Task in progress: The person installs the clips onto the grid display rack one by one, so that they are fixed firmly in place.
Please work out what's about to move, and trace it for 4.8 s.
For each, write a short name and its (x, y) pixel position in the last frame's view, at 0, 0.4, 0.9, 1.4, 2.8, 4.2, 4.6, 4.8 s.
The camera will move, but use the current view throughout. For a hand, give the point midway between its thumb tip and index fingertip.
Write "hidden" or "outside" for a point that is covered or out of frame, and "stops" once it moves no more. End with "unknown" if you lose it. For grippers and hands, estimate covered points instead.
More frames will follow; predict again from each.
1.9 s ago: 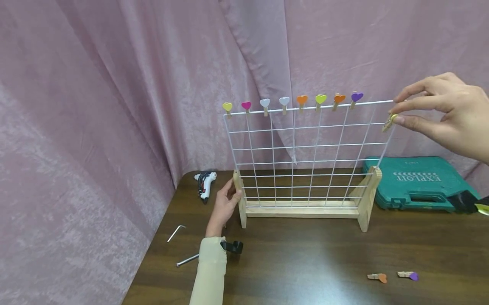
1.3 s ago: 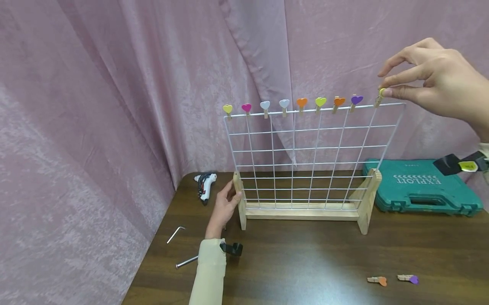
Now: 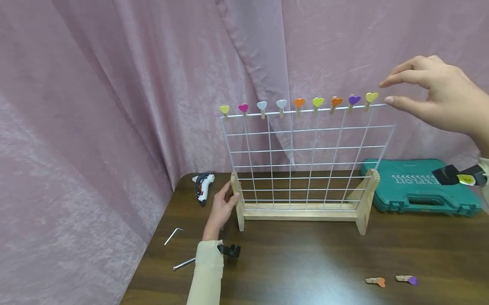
purple heart wooden clip: (407, 279) (407, 279) (407, 279) (407, 279) (407, 279) (402, 267) (413, 247) (415, 237)
right hand: (382, 96) (407, 116) (403, 187) (400, 227) (404, 283) (400, 270) (405, 245) (406, 234)

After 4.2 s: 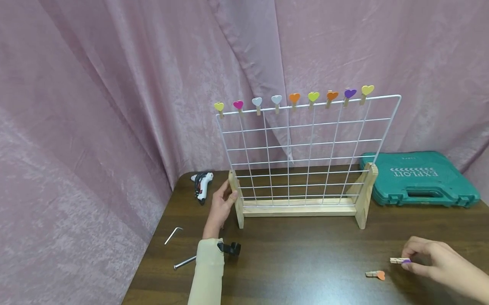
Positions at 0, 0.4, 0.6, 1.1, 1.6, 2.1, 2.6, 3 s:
purple heart wooden clip: (401, 261) (411, 241) (413, 230) (412, 182) (397, 134) (388, 93) (381, 88) (381, 89)
right hand: (400, 264) (404, 239) (405, 228) (403, 179) (394, 129) (391, 88) (380, 83) (378, 87)

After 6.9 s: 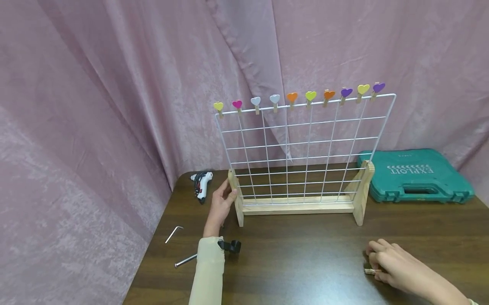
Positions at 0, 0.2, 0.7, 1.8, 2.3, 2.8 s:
orange heart wooden clip: (371, 271) (369, 268) (374, 259) (399, 165) (408, 106) (397, 85)
right hand: (370, 273) (369, 274) (372, 260) (397, 163) (408, 100) (401, 82)

